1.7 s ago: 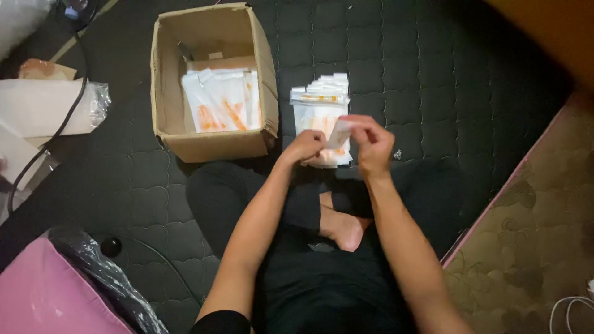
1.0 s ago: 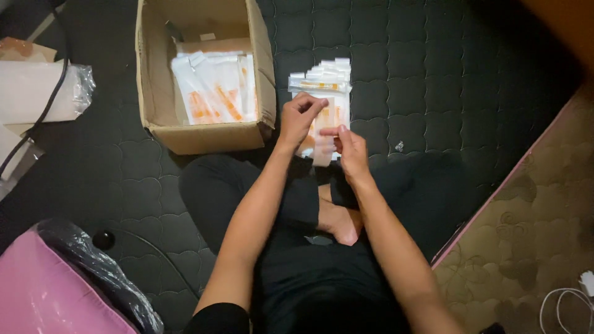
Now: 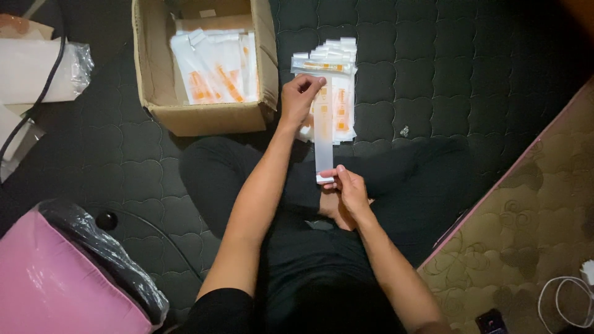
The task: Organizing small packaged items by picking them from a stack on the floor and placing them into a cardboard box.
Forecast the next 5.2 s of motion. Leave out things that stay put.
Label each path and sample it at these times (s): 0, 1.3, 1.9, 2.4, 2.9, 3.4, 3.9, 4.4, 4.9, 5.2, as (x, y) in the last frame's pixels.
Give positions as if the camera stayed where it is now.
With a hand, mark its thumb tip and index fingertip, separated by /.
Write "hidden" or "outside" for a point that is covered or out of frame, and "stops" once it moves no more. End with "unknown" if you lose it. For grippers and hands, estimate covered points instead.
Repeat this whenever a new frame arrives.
translucent plastic sleeve with orange print: (324, 130) (343, 121) (352, 115) (350, 115) (350, 116) (368, 112) (343, 134) (334, 127) stops
left hand: (325, 82)/(323, 84) (316, 117)/(314, 120) (298, 112)/(295, 115) (299, 111)/(298, 114) (299, 111)/(299, 115) (322, 140)/(323, 138) (340, 105)/(339, 109) (330, 86)/(326, 93) (329, 90)/(325, 94) (327, 91)/(324, 95)
right hand: (341, 166)/(324, 173) (334, 116)/(320, 131) (357, 107)/(353, 105) (384, 111)/(377, 107) (382, 113)/(376, 108) (399, 84)/(397, 80) (337, 116)/(338, 118) (326, 145)/(328, 148) (327, 172)/(325, 170) (326, 171)/(323, 173)

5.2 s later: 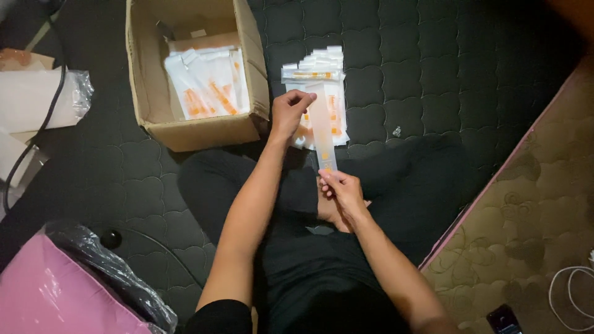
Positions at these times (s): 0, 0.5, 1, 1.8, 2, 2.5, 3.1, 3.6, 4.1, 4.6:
translucent plastic sleeve with orange print: (322, 130) (321, 130) (350, 123) (328, 118) (330, 117) (328, 119) (332, 119) (339, 123) (326, 135) (319, 137)
left hand: (316, 96)/(313, 101) (314, 97)/(311, 101) (312, 120)/(310, 120) (289, 123)/(288, 122) (290, 124)/(289, 124) (288, 124)/(287, 125) (292, 128)/(291, 130) (324, 120)/(323, 112) (320, 92)/(317, 98) (317, 90)/(313, 93)
right hand: (322, 174)/(320, 176) (322, 175)/(321, 177) (378, 138)/(366, 134) (368, 106)/(363, 109) (370, 107)/(364, 106) (367, 109)/(363, 110) (371, 106)/(367, 105) (333, 112)/(333, 116) (320, 139)/(321, 144) (318, 175)/(315, 172)

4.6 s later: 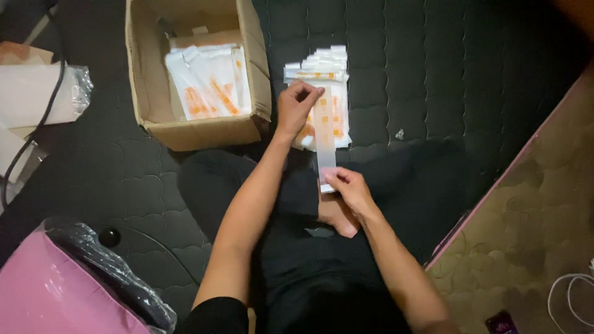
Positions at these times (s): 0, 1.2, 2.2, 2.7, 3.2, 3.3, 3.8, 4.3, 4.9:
translucent plastic sleeve with orange print: (325, 139) (327, 144) (329, 125) (324, 124) (325, 127) (325, 128) (325, 127) (327, 123) (337, 122)
left hand: (323, 92)/(319, 94) (328, 104)/(322, 106) (330, 94)/(328, 107) (322, 87)/(322, 96) (321, 92)/(323, 93) (321, 93)/(323, 92) (323, 93)/(325, 93) (329, 97)/(329, 97) (317, 78)/(320, 70)
right hand: (322, 178)/(320, 175) (326, 181)/(329, 178) (352, 111)/(326, 118) (337, 170)/(324, 171) (338, 172)/(324, 174) (338, 172)/(324, 174) (337, 173)/(331, 180) (329, 134)/(330, 131) (340, 125)/(341, 117)

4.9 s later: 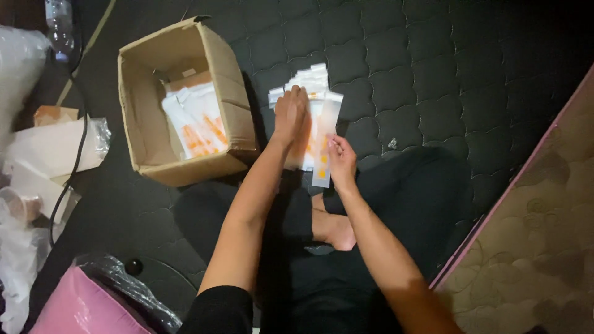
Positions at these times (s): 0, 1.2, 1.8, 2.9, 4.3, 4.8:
translucent plastic sleeve with orange print: (327, 139) (309, 133) (306, 127) hidden hidden hidden
narrow clear packet with orange label: (299, 96) (283, 93) (294, 106) (285, 109) stops
translucent plastic sleeve with orange print: hidden hidden hidden (207, 116) (228, 149) (254, 176)
left hand: (300, 100)/(302, 92) (291, 97)/(285, 85) (299, 100)/(300, 106) (176, 95)/(169, 83) (210, 140)/(210, 139) (241, 178)/(242, 173)
right hand: (331, 142)/(331, 134) (309, 127)/(316, 117) (310, 130)/(318, 131) (209, 97)/(205, 96) (221, 148)/(225, 150) (250, 191)/(252, 189)

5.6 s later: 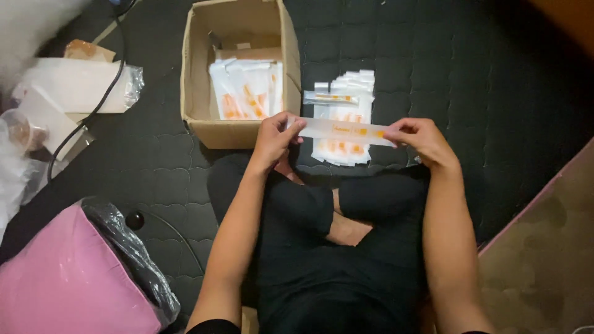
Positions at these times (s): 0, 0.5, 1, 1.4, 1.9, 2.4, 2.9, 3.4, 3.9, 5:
translucent plastic sleeve with orange print: (342, 131) (346, 127) (346, 126) (344, 126) (359, 140) (350, 130) (344, 141) (342, 152) (340, 149) (385, 127)
left hand: (304, 123)/(303, 121) (309, 120)/(307, 119) (307, 121)/(306, 121) (305, 122)/(304, 121) (331, 173)/(331, 169) (357, 108)/(358, 108) (347, 103)/(345, 102) (348, 104)/(346, 102) (346, 104)/(343, 102) (335, 124)/(337, 123)
right hand: (386, 135)/(386, 130) (392, 134)/(392, 128) (389, 132)/(390, 129) (388, 131)/(389, 128) (380, 106)/(381, 106) (355, 118)/(356, 116) (341, 154)/(344, 151) (338, 180)/(339, 178) (334, 183)/(336, 179) (422, 151)/(401, 146)

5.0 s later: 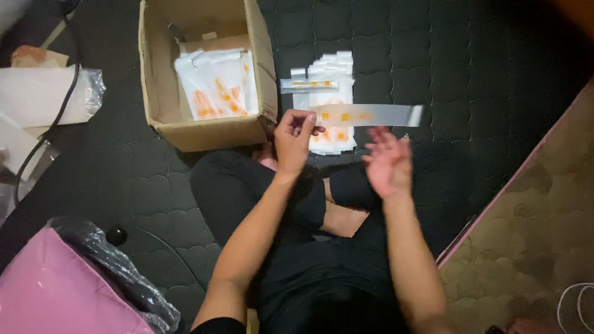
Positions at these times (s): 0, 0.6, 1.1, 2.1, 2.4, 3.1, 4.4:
translucent plastic sleeve with orange print: (366, 115) (357, 120) (351, 120) (356, 122) (357, 120) (324, 122) (324, 125)
left hand: (314, 118)/(316, 116) (306, 120)/(306, 122) (301, 123)/(301, 124) (309, 135)/(310, 134) (328, 155)/(331, 146) (321, 82)/(319, 86) (323, 88)/(323, 88)
right hand: (406, 135)/(385, 133) (361, 117)/(365, 120) (376, 118)/(376, 119) (390, 108)/(388, 107) (361, 98)/(359, 103) (324, 151)/(327, 156) (320, 167)/(324, 170)

